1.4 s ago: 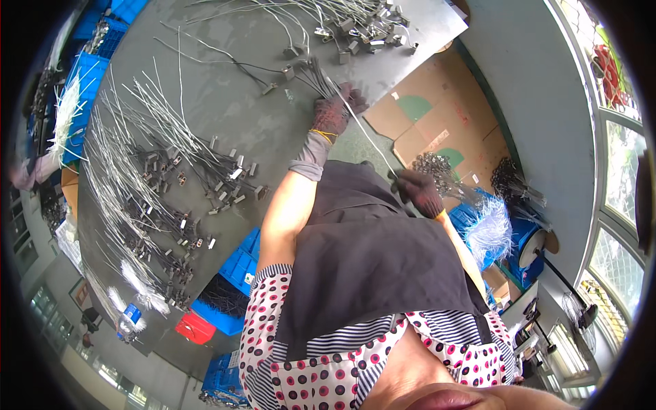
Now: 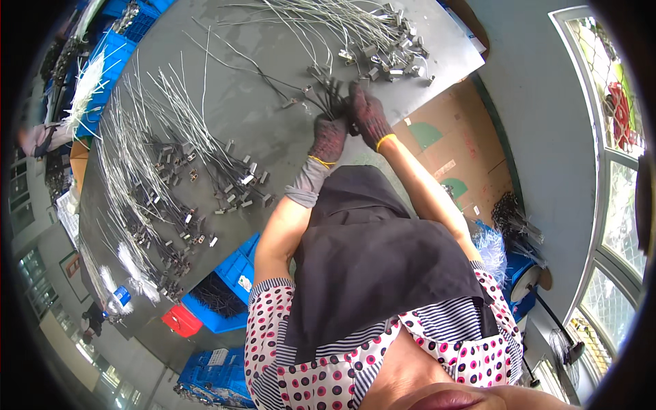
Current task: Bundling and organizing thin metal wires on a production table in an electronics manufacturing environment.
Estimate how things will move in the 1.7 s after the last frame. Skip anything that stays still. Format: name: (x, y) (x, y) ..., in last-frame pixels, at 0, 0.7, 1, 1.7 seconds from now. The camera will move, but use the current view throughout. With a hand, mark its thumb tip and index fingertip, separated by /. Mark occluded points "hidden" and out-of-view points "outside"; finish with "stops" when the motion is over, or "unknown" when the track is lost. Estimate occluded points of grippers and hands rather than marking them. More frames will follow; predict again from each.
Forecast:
bunch of black-sleeved wires: (329, 102) (309, 86) (335, 84) (294, 78)
thin metal wire: hidden (350, 69) (370, 122) (373, 134)
left hand: (348, 122)/(355, 111) (323, 94)/(326, 98) (355, 95)/(358, 95) (320, 73)/(323, 75)
right hand: (352, 90)/(349, 97) (351, 96)/(351, 94) (389, 170)/(386, 166) (420, 222)/(418, 222)

